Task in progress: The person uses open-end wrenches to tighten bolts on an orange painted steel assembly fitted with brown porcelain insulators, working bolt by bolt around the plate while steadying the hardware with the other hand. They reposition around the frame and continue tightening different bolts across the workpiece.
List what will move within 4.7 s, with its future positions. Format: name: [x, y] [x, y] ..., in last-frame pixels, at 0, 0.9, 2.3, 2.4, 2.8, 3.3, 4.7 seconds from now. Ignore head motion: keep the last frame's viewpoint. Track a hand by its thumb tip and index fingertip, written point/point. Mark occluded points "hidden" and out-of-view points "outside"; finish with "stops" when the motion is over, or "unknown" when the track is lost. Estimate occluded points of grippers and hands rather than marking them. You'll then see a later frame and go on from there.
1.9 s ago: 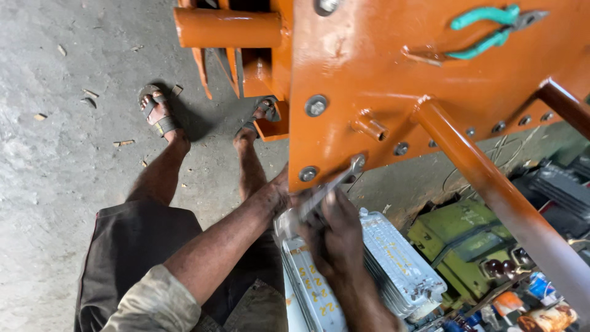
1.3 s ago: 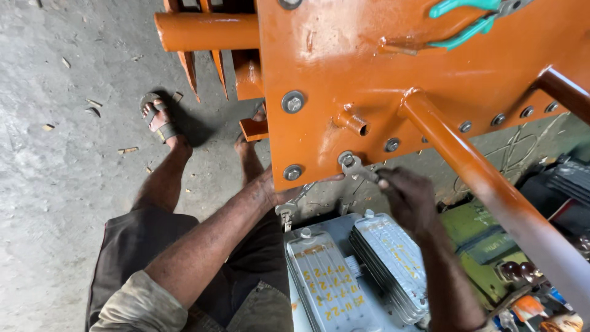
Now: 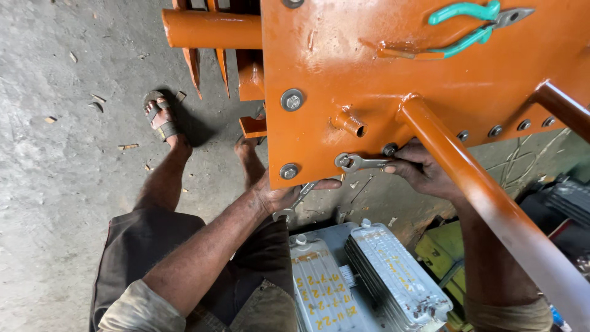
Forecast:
steel open-end wrench: [378, 163] [313, 181] [364, 178] [351, 181] [316, 218] [346, 196] [353, 195]
steel open-end wrench: [301, 196] hidden hidden hidden hidden [309, 208] [295, 210]
steel hex bolt: [343, 161] [343, 158] [357, 152] [362, 153] [346, 164] [337, 167] [333, 169]
left hand: [314, 159]/[330, 145] [316, 170]/[327, 151] [333, 151]/[340, 165] [342, 154]/[349, 163] [317, 176]/[328, 188] [303, 173]/[319, 180] [303, 179]/[311, 192]
right hand: [383, 173]/[385, 158] [305, 197]/[285, 201] [359, 186]/[359, 186] [347, 194]/[345, 193] [314, 231]/[313, 228] [348, 203]/[350, 202] [354, 201]/[353, 199]

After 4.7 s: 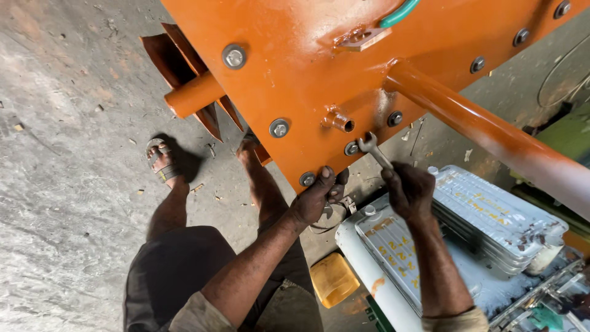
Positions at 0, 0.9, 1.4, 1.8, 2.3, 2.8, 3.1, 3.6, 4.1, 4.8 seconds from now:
steel open-end wrench: [383, 162] [378, 152] [361, 195] [373, 168] [376, 157] [355, 166] [356, 190] [345, 186] [354, 187] [349, 181]
steel open-end wrench: [329, 198] [337, 190] [329, 191] [325, 195] [332, 189] [306, 192] [291, 193] [269, 195] [264, 202] [256, 211]
steel hex bolt: [351, 148] [371, 124] [352, 140] [348, 147] [358, 135] [355, 148] [350, 149] stops
left hand: [325, 169]/[340, 175] [350, 145]/[353, 157] [334, 157]/[339, 169] [324, 169]/[337, 177] [343, 151]/[344, 164] [352, 143]/[355, 158] [326, 179]/[323, 177] [275, 180]/[282, 179] [291, 191]/[290, 197] [285, 195]/[294, 201]
right hand: [386, 168]/[386, 167] [377, 164]/[377, 173] [359, 203]/[363, 203] [374, 177]/[378, 175] [382, 160]/[385, 165] [349, 187]/[346, 181] [354, 202]/[344, 207] [354, 189]/[363, 184] [362, 191]/[376, 186] [360, 189]/[365, 177]

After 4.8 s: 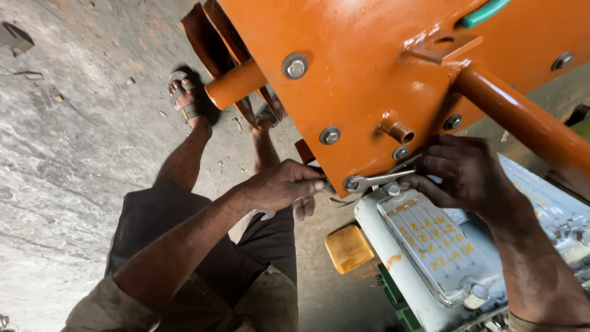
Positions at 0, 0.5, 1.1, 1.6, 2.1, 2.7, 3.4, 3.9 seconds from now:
steel open-end wrench: [391, 177] [337, 218] [355, 219] [376, 193] [318, 200] [365, 203] [369, 206] [244, 232]
steel open-end wrench: [290, 198] hidden hidden [300, 200] stops
left hand: [320, 185]/[328, 189] [333, 177]/[341, 180] [327, 177]/[335, 178] [324, 179]/[333, 179] [316, 167]/[323, 160] [319, 184]/[333, 182] [322, 191]/[335, 187] [322, 188]/[332, 179]
right hand: [402, 186]/[409, 174] [333, 213]/[316, 213] [365, 223]/[357, 222] [383, 194]/[388, 198] [293, 204]/[286, 203] [365, 215]/[364, 219] [363, 213]/[358, 222] [255, 235]/[249, 232]

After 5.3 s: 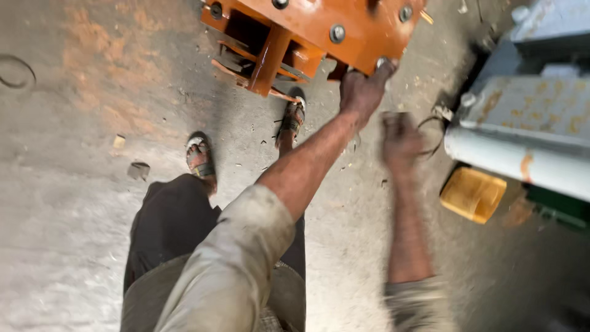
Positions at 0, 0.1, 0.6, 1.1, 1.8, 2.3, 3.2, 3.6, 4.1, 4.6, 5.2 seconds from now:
steel open-end wrench: [373, 111] [376, 109] [402, 140] [398, 79] [371, 105] [408, 128] [396, 63] [383, 98] [410, 117] [368, 70] [383, 96]
steel open-end wrench: hidden hidden [351, 130] [353, 127] [351, 124] [356, 123] [350, 127] [350, 122] [339, 119] [286, 115] [318, 113]
steel hex bolt: [383, 64] [382, 63] [374, 84] [371, 87] [373, 63] [371, 83] [376, 68] [376, 65] stops
left hand: [398, 53]/[394, 60] [400, 52]/[395, 56] [360, 67]/[371, 84] [384, 77]/[378, 96] [386, 59]/[382, 66] [364, 66]/[370, 84] [380, 63]/[372, 74] [383, 56]/[378, 62] [341, 120]/[344, 107] [309, 87]/[312, 90] [332, 88]/[337, 82]
right hand: [388, 104]/[405, 106] [372, 123]/[378, 126] [408, 144]/[407, 142] [414, 77]/[425, 67] [368, 118]/[380, 127] [412, 128]/[420, 130] [397, 74]/[421, 52] [380, 107]/[396, 121] [413, 120]/[411, 127] [375, 69]/[400, 75] [388, 94]/[396, 95]

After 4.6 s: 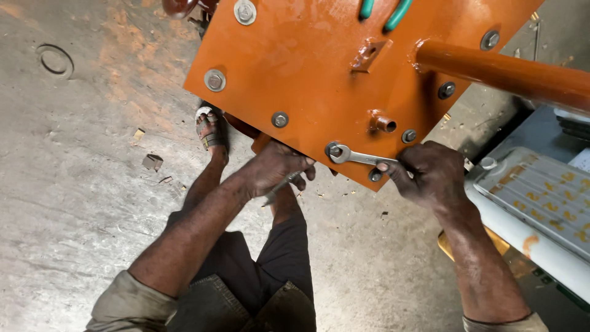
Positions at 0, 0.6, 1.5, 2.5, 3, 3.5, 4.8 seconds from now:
steel open-end wrench: [373, 160] [385, 182] [341, 166] [324, 181] [264, 161] [306, 201] [200, 143]
steel open-end wrench: [285, 182] [316, 187] [250, 170] [268, 172] [216, 205] [268, 171] [265, 172]
steel hex bolt: [279, 120] [279, 120] [291, 131] [303, 144] [286, 130] stops
left hand: [312, 160]/[316, 161] [334, 168]/[342, 158] [275, 149]/[283, 147] [283, 143]/[293, 133] [282, 142]/[293, 134] [276, 150]/[286, 138] [269, 146]/[279, 137]
right hand: [380, 163]/[404, 174] [389, 183]/[399, 184] [349, 172]/[360, 177] [326, 186]/[327, 197] [264, 165]/[245, 175] [306, 204]/[301, 200] [203, 163]/[183, 154]

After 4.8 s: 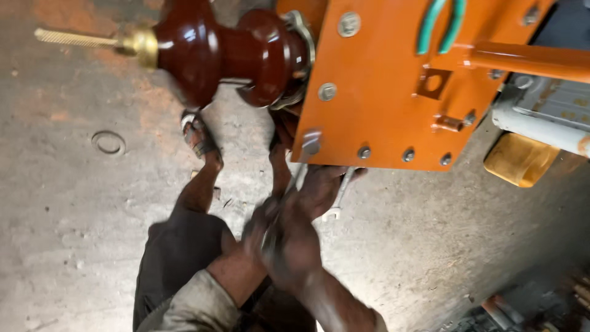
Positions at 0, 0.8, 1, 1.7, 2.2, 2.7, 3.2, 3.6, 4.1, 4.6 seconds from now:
steel open-end wrench: [292, 187] [381, 165] [383, 167] [303, 218] [369, 179] [365, 170] [340, 180] [353, 194] [349, 188] [345, 173]
steel open-end wrench: [344, 186] [333, 186] [336, 188] [342, 192] [338, 188] [332, 181] [326, 187] [322, 192] [325, 190] hidden
steel hex bolt: [364, 153] [345, 159] [350, 160] [362, 157] [349, 157] [348, 145] [362, 150] [339, 165] [338, 163] [366, 152]
left hand: [339, 165]/[343, 153] [334, 166]/[336, 150] [337, 167]/[337, 151] [345, 175]/[347, 158] [355, 158]/[344, 146] [329, 138]/[341, 136] [342, 142]/[355, 145] [324, 158]/[333, 167] [323, 149]/[336, 161] [350, 143]/[359, 160]
right hand: [301, 202]/[284, 202] [395, 165]/[400, 165] [402, 175]/[405, 175] [310, 231]/[304, 217] [377, 184]/[377, 188] [367, 178]/[375, 184] [326, 197]/[329, 193] [359, 207]/[366, 208] [351, 196]/[352, 198] [336, 193]/[330, 197]

